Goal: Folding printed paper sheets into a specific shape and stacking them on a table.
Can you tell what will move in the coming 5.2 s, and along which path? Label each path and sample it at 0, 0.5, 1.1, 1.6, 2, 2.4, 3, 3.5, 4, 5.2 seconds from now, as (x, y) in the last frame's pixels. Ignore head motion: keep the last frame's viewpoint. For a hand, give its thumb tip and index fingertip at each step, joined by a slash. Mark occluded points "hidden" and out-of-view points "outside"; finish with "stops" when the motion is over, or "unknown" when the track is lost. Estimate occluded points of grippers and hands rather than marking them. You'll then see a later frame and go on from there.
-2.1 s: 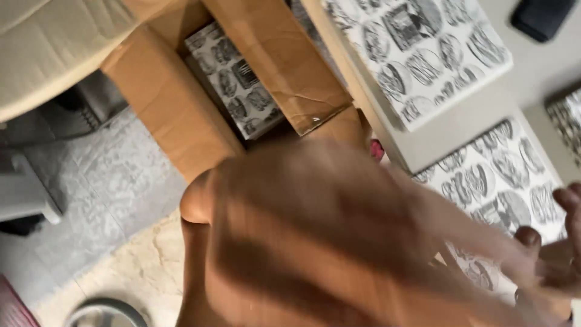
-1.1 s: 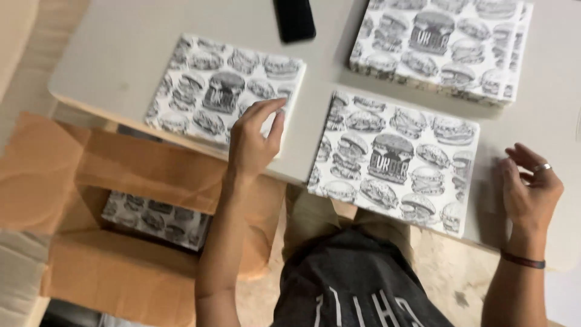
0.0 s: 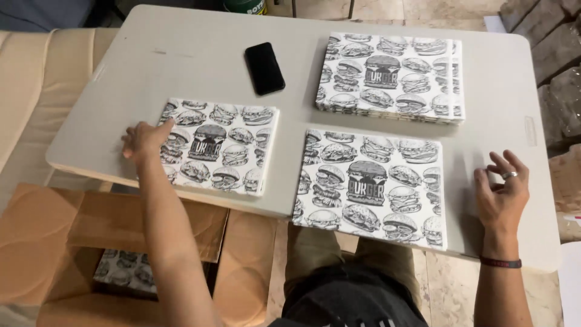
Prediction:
bunch of burger-print paper sheets: (212, 145) (212, 145) (212, 145) (212, 138) (214, 137) (214, 123) (371, 180) stops
left hand: (175, 115)/(148, 116) (179, 132)/(155, 124) (178, 133)/(154, 124) (176, 131)/(156, 122) (170, 124)/(155, 113) (159, 109)/(148, 90) (320, 153)/(314, 144) (329, 159)/(309, 125) (326, 234)/(310, 161) (177, 137)/(164, 138)
right hand: (483, 166)/(494, 152) (483, 168)/(492, 152) (475, 172)/(486, 154) (469, 171)/(479, 153) (479, 173)/(485, 159) (419, 168)/(422, 142) (439, 163)/(444, 168) (448, 159)/(452, 159) (424, 141)/(431, 127) unknown

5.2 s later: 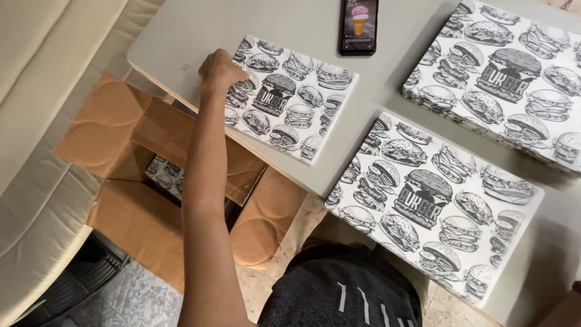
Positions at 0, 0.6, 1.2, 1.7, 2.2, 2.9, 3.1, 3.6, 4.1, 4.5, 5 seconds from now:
bunch of burger-print paper sheets: (279, 97) (281, 95) (261, 82) (351, 178) (439, 197) (436, 205) (436, 205) (436, 205) (434, 204) (429, 200) (435, 201)
left hand: (246, 79)/(234, 77) (249, 75)/(229, 64) (204, 49)/(203, 28) (296, 133)/(298, 120) (396, 156)/(396, 139) (389, 113)/(375, 79) (384, 41)/(368, 1) (380, 33)/outside (378, 188)/(377, 133) (351, 226)/(368, 173) (367, 230)/(381, 155)

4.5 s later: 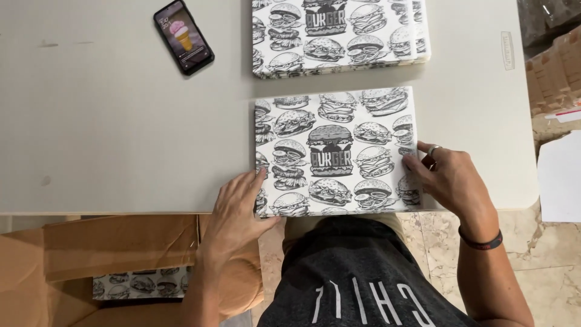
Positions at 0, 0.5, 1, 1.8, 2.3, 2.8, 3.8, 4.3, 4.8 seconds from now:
bunch of burger-print paper sheets: (333, 153) (334, 152) (335, 152) (334, 152) (336, 152) (340, 161) (326, 174) (359, 183) (318, 180)
left hand: (282, 222)/(263, 169) (288, 221)/(254, 150) (288, 163)/(261, 121) (275, 146)/(247, 128) (280, 160)/(260, 142) (245, 161)/(222, 134) (266, 179)/(246, 166) (300, 208)/(319, 195) (267, 171)/(255, 151)
right hand: (408, 160)/(423, 173) (425, 121)/(428, 103) (405, 90)/(404, 84) (400, 119)/(410, 120) (400, 134)/(402, 129) (412, 164)/(414, 154) (387, 212)/(366, 191) (398, 174)/(398, 165) (382, 212)/(356, 207)

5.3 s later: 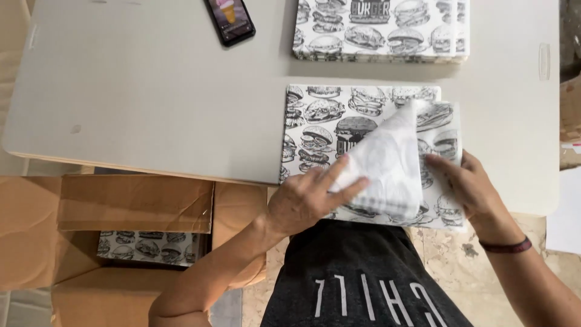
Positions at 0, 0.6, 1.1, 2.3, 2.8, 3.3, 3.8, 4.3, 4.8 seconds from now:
bunch of burger-print paper sheets: (390, 165) (356, 158) (371, 167) (365, 148) (369, 150) (364, 150) (362, 146) stops
left hand: (342, 187)/(362, 176) (303, 147)/(287, 130) (316, 159)/(330, 136) (307, 135)/(301, 115) (307, 195)/(282, 130) (314, 227)/(300, 152) (309, 211)/(293, 154) (308, 200)/(292, 156) (268, 97)/(261, 90)
right hand: (427, 159)/(429, 159) (416, 185)/(396, 166) (427, 157)/(440, 166) (424, 142)/(427, 135) (438, 137)/(449, 129) (435, 133)/(446, 137) (432, 131)/(451, 158) (429, 131)/(448, 158) (507, 174)/(455, 196)

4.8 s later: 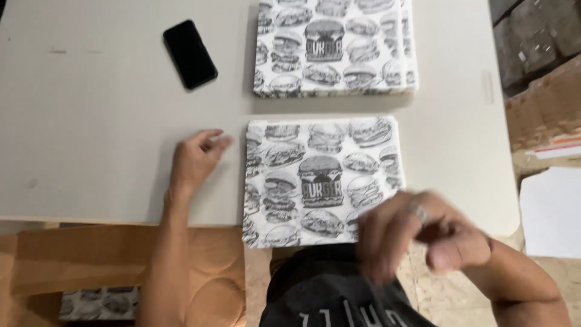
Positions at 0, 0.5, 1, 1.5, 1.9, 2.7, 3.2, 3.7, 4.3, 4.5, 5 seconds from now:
left hand: (228, 141)/(221, 134) (187, 74)/(173, 63) (151, 83)/(150, 76) (166, 79)/(162, 71) (173, 80)/(169, 73) (125, 92)/(122, 63) (329, 160)/(314, 114) (333, 147)/(327, 118) (296, 119)/(323, 104) (329, 120)/(352, 114) (394, 168)/(413, 130)
right hand: (427, 247)/(388, 265) (417, 245)/(406, 268) (369, 137)/(378, 155) (490, 61)/(479, 80) (451, 76)/(451, 89) (449, 78)/(452, 93) (401, 147)/(409, 123) (334, 251)/(332, 240) (343, 218)/(346, 203) (390, 149)/(390, 135) (303, 216)/(297, 185)

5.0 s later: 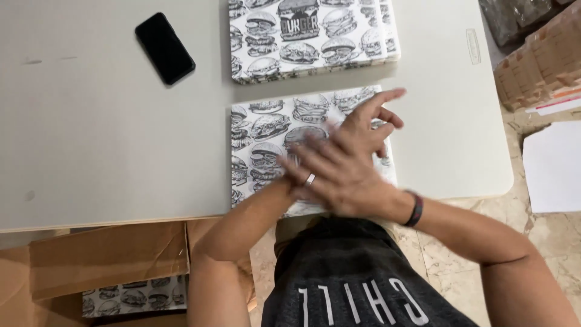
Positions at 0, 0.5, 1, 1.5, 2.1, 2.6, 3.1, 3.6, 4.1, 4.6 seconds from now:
left hand: (383, 131)/(400, 90) (282, 105)/(288, 92) (360, 103)/(351, 77) (357, 110)/(348, 85) (350, 99)/(347, 82) (336, 91)/(342, 99) (347, 107)/(350, 85) (339, 99)/(326, 114) (346, 110)/(341, 104) (344, 110)/(337, 103)
right hand: (293, 188)/(284, 158) (388, 98)/(383, 85) (374, 118)/(371, 89) (370, 115)/(367, 90) (372, 115)/(364, 92) (396, 98)/(381, 78) (383, 105)/(369, 83) (381, 107)/(366, 94) (394, 102)/(376, 87) (396, 99)/(381, 78)

